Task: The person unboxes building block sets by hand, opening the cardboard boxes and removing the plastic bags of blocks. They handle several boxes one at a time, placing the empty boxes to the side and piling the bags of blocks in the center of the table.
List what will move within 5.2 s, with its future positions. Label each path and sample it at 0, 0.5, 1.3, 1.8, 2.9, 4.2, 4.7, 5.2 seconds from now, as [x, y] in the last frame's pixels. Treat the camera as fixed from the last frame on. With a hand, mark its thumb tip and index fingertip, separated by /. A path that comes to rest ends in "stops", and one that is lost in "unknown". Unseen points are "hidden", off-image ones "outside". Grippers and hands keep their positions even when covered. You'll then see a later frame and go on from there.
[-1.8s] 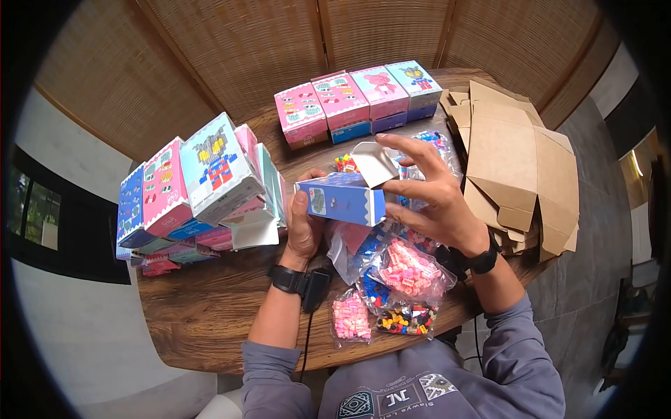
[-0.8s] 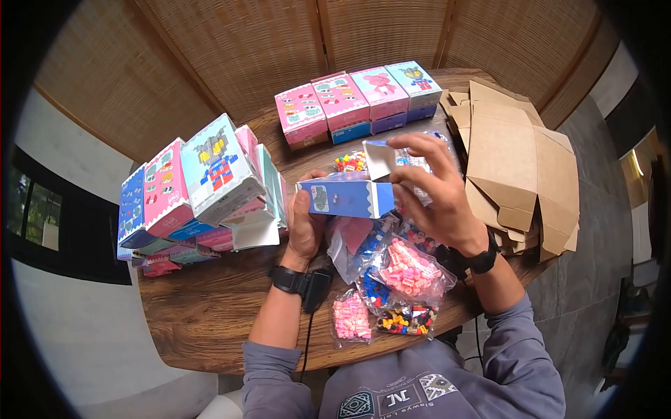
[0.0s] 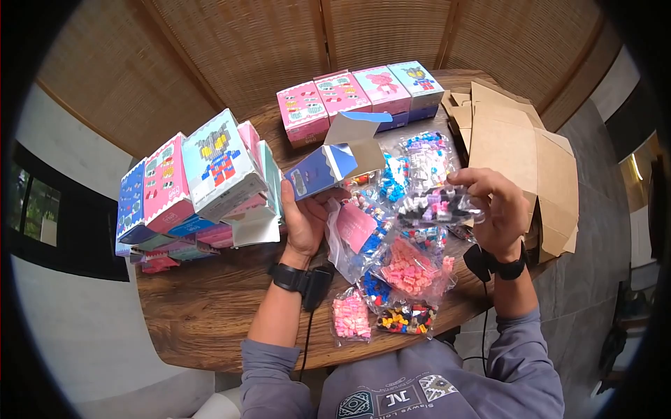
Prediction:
blue cardboard toy box: [327, 168] [332, 180] [329, 195] [345, 198] [383, 238] [136, 285] [106, 236] [117, 216]
bag of black, white and pink blocks: [438, 206] [406, 232] [407, 240] stops
left hand: [278, 181]/[328, 170] [281, 182]/[317, 168] [274, 190]/[314, 171] [279, 179]/[320, 169] [285, 218]/[342, 190] [131, 332]/[136, 309] [93, 254]/[101, 251] [104, 227]/[116, 225]
right hand: [462, 192]/[468, 188] [426, 250]/[425, 241] [425, 232]/[423, 227] [439, 186]/[434, 185] [429, 277]/[432, 242] [409, 326]/[393, 328] [407, 294]/[388, 290] [403, 284]/[392, 279]

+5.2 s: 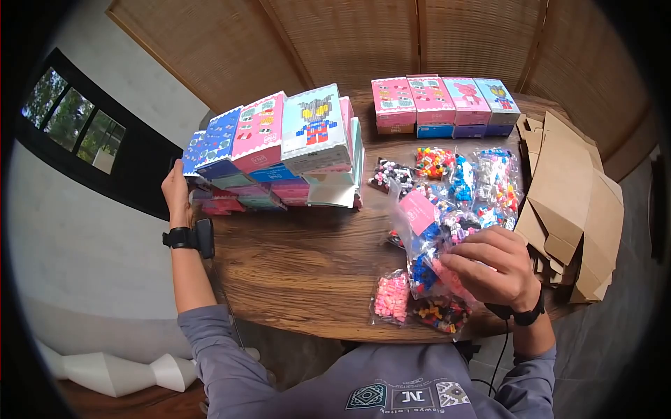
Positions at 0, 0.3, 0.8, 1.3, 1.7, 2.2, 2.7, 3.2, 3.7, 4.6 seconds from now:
pink cardboard toy box: [393, 100] [393, 100] [393, 100] [393, 100] [393, 100] [393, 100] [393, 100] [389, 99] [391, 112] [418, 201]
left hand: [178, 159]/[190, 161] [187, 157]/[190, 156] [154, 192]/[155, 175] [404, 192]/[414, 188] [417, 190]/[426, 183] [412, 193]/[421, 184] [412, 196]/[422, 184] [410, 194]/[422, 183] [408, 193]/[420, 176] [394, 213]/[414, 164]
right hand: [455, 267]/[449, 256] [456, 260]/[455, 253] [466, 261]/[462, 247] [466, 375]/[461, 362] [502, 176]/[493, 139] [489, 110]/[496, 89] [405, 119]/[390, 87] [402, 121]/[385, 94] [413, 120]/[402, 102] [464, 221]/[452, 194]

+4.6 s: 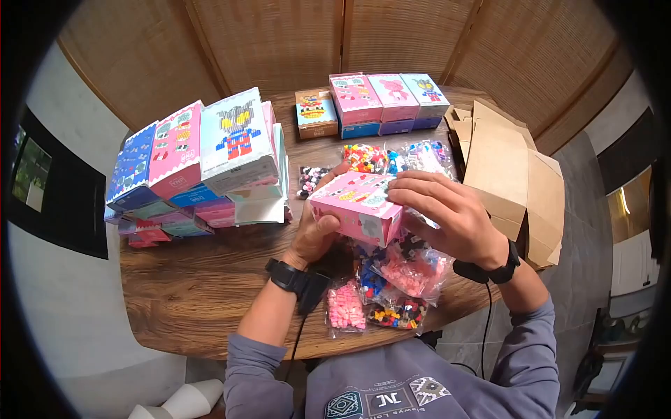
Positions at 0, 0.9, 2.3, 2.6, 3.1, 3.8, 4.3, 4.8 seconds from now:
pink cardboard toy box: [356, 205] [354, 205] [351, 205] [341, 213] [341, 212] [343, 211] stops
bag of blue, white and yellow blocks: hidden hidden [443, 202] [482, 181] [438, 196] [437, 207] [440, 200] [440, 200]
left hand: [334, 222]/[345, 166] [325, 212]/[341, 174] [304, 183]/[344, 174] [296, 180]/[351, 177] stops
right hand: [409, 219]/[396, 194] [398, 223]/[396, 204] [496, 198]/[496, 186] [531, 178]/[523, 165] [470, 196]/[478, 182] [449, 243]/[455, 236] [436, 256]/[440, 239] [386, 277]/[368, 251]

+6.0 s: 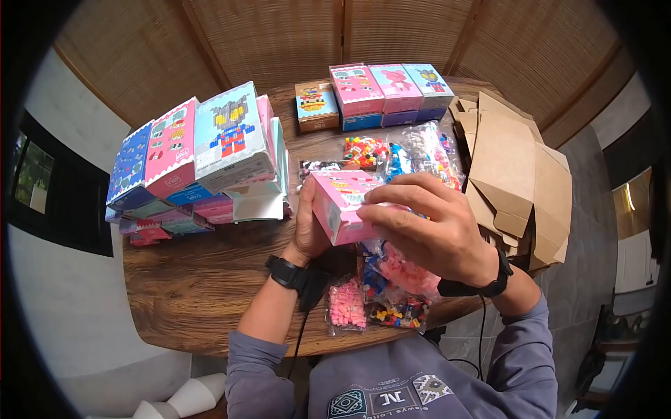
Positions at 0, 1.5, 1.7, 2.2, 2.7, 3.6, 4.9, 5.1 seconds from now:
pink cardboard toy box: [349, 205] [350, 204] [350, 204] [353, 203] [360, 206] [362, 214] [113, 162] [112, 165]
left hand: [300, 173]/[353, 169] [307, 173]/[357, 170] [305, 171]/[356, 168] [309, 172]/[357, 169] [309, 172]/[357, 168] [350, 242]/[345, 200] [94, 176]/[107, 179] [68, 180]/[73, 173]
right hand: [381, 225]/[369, 211] [372, 233]/[353, 213] [372, 232]/[355, 216] [378, 217]/[363, 196] [388, 234]/[380, 177] [418, 266]/[398, 261] [472, 166]/[467, 154] [460, 164]/[453, 155]

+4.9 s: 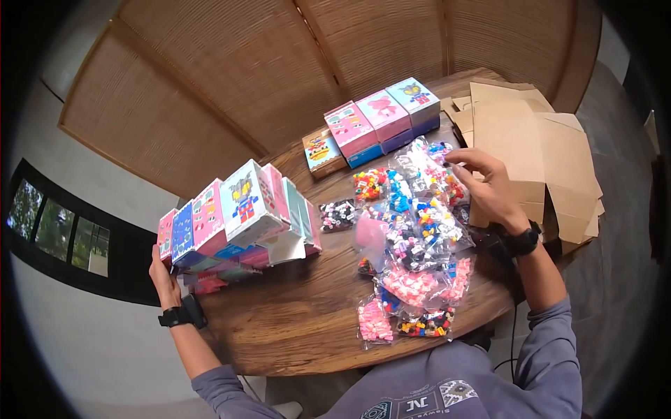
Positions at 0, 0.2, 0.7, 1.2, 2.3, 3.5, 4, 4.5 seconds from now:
brown and light blue toy box with burger figure: [324, 152] [324, 152] [324, 152] [317, 147] [329, 167] [349, 207] [353, 211] [357, 212]
left hand: [154, 245]/[166, 246] [133, 250]/[136, 245] [368, 159]/[356, 133] [328, 151]/[312, 144] [344, 175]/[313, 169] [305, 220]/[335, 199] [300, 220]/[336, 195] [303, 218]/[346, 200]
right hand: [457, 170]/[450, 160] [447, 172]/[441, 164] [447, 174]/[442, 167] [450, 173]/[447, 168] [447, 174]/[443, 167] [446, 175]/[441, 168] [444, 174]/[438, 167] [443, 160]/[430, 146]

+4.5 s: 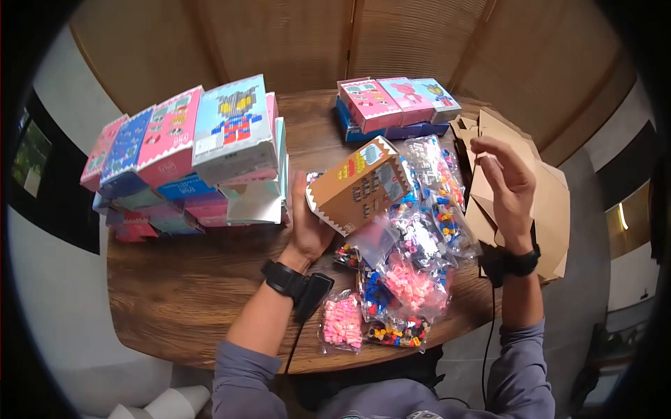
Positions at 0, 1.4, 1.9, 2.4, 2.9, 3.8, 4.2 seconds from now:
brown and light blue toy box with burger figure: [359, 186] [350, 155] [357, 169] [372, 206] [375, 202] [368, 192] [365, 192]
left hand: [291, 174]/[346, 169] [339, 188]/[338, 155] [344, 200]/[350, 158] [346, 233]/[356, 155] [355, 230]/[349, 160] [335, 218]/[344, 161] [338, 218]/[348, 164]
right hand: [485, 160]/[478, 142] [406, 160]/[403, 102] [381, 175]/[383, 138] [397, 173]/[387, 178] [424, 182]/[408, 165] [446, 192]/[434, 181] [414, 209]/[410, 180]

